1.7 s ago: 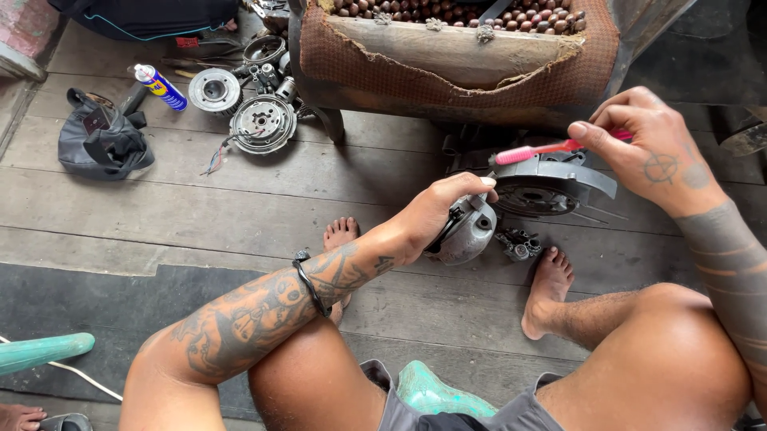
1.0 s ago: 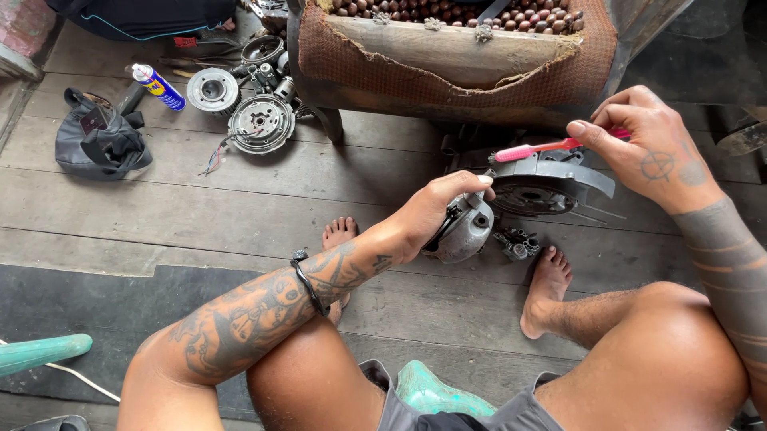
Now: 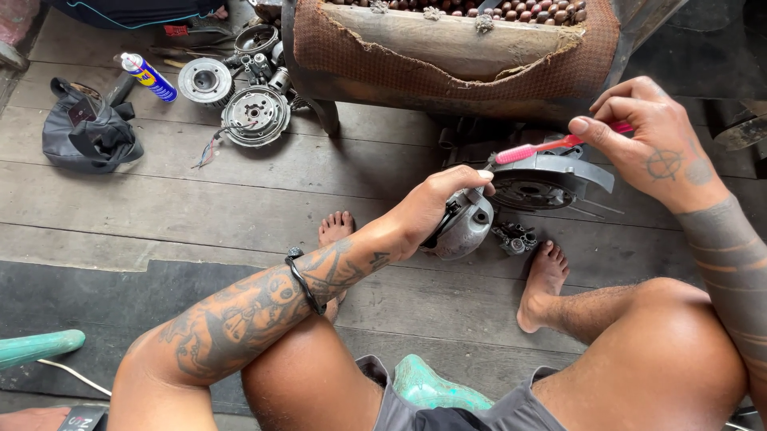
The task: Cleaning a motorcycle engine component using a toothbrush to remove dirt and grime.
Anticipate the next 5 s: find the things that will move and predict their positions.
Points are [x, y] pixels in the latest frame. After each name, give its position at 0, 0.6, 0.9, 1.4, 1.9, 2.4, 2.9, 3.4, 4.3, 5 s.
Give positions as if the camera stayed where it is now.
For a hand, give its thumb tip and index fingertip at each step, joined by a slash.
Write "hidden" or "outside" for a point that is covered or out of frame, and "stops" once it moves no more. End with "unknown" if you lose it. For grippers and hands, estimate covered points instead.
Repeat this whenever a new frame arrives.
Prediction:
right hand: [578, 126]/[589, 129] [578, 124]/[591, 129] [579, 122]/[595, 128] [578, 125]/[593, 131] [573, 128]/[588, 136] [575, 125]/[586, 129] [578, 123]/[590, 128] [575, 122]/[590, 127] [571, 132]/[581, 143] [572, 133]/[584, 140]

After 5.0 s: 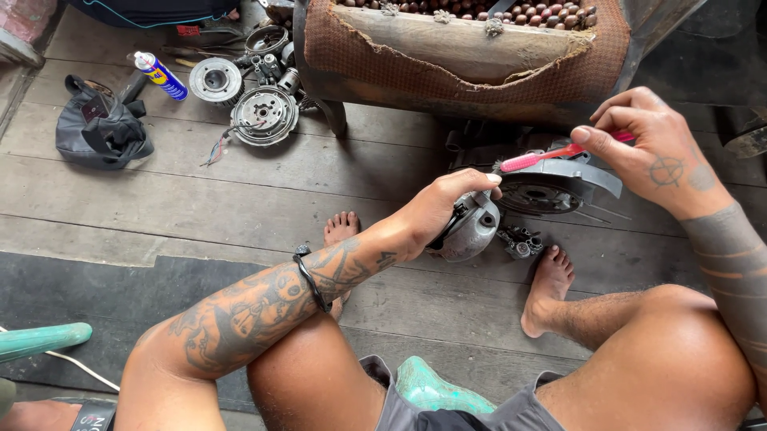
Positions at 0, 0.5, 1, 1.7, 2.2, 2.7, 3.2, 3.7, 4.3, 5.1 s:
right hand: [582, 135]/[593, 144] [581, 135]/[595, 142] [580, 134]/[592, 140] [584, 128]/[596, 134] [584, 129]/[597, 134] [585, 129]/[595, 134] [586, 129]/[595, 131] [585, 127]/[599, 129] [582, 136]/[593, 144] [586, 135]/[600, 144]

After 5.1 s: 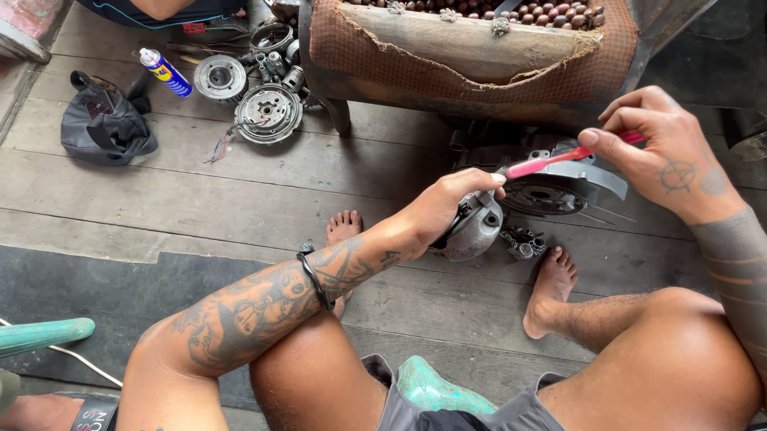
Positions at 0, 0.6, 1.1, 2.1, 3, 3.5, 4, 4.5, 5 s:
right hand: [590, 137]/[604, 146] [586, 134]/[597, 139] [585, 134]/[599, 138] [587, 133]/[601, 137] [591, 133]/[603, 136] [594, 130]/[609, 130] [595, 128]/[610, 128] [592, 131]/[608, 132] [589, 131]/[605, 134]

